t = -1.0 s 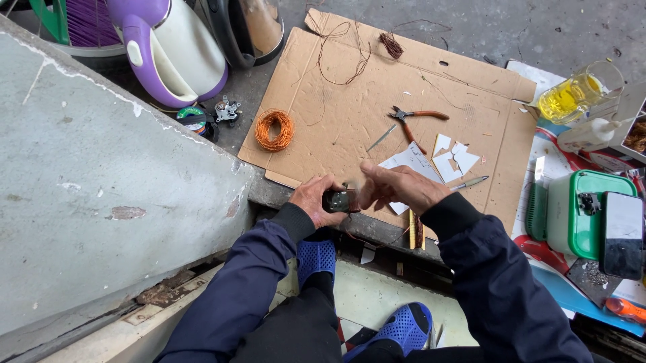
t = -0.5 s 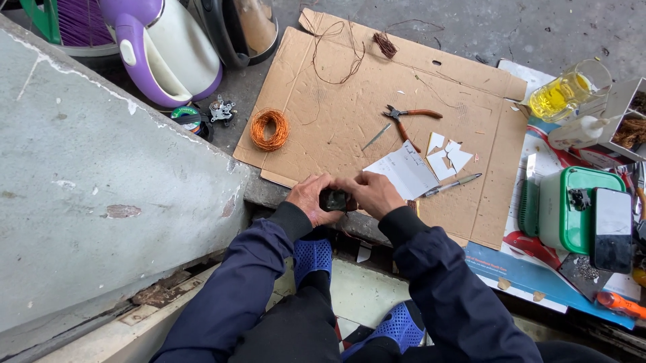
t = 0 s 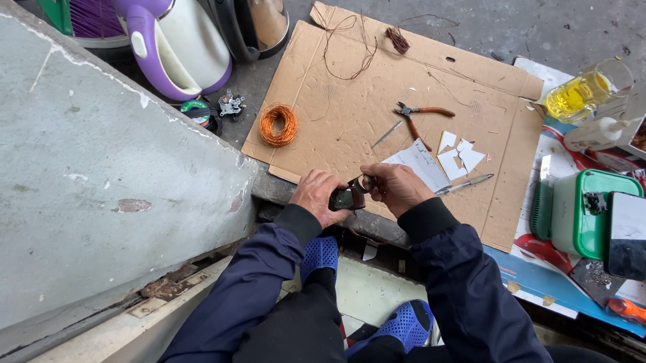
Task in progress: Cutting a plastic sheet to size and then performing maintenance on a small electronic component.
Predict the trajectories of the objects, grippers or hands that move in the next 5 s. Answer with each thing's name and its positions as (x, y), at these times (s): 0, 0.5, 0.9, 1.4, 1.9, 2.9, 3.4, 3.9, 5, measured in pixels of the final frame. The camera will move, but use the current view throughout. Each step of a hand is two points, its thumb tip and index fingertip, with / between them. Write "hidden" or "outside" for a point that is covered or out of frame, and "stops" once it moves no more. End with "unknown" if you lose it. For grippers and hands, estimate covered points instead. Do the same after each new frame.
dark green plastic strip: (358, 184) (355, 168) (353, 169) (360, 192) (351, 197) (362, 215) (357, 216) (356, 217) (348, 219)
right hand: (367, 169)/(363, 173) (365, 153)/(363, 158) (364, 152)/(361, 155) (364, 178)/(364, 189) (355, 190)/(355, 209) (360, 225)/(361, 243) (361, 229)/(359, 246) (357, 230)/(356, 244) (349, 226)/(352, 242)

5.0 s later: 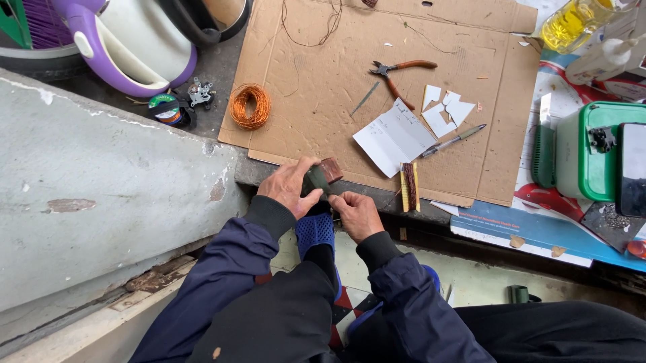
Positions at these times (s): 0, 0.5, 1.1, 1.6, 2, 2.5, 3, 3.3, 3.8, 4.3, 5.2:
dark green plastic strip: (327, 192) (328, 191) (323, 200) (326, 193) (325, 189) (330, 195) (335, 202) (332, 198) (330, 189) (331, 197) hidden
left hand: (317, 194)/(315, 166) (322, 192)/(322, 160) (325, 190)/(321, 161) (324, 191)/(320, 162) (321, 188)/(316, 161) (323, 195)/(314, 167) (324, 195)/(313, 169) (323, 193)/(312, 167) (321, 193)/(315, 166) (320, 198)/(319, 166) (315, 185)/(312, 187)
right hand: (329, 198)/(334, 214) (332, 199)/(336, 215) (325, 210)/(327, 227) (330, 199)/(330, 210) (327, 189)/(328, 204) (332, 188)/(327, 199) (356, 206)/(354, 203) (347, 210)/(345, 202) (342, 189)/(334, 185) (350, 189)/(347, 193) (352, 182)/(327, 183)

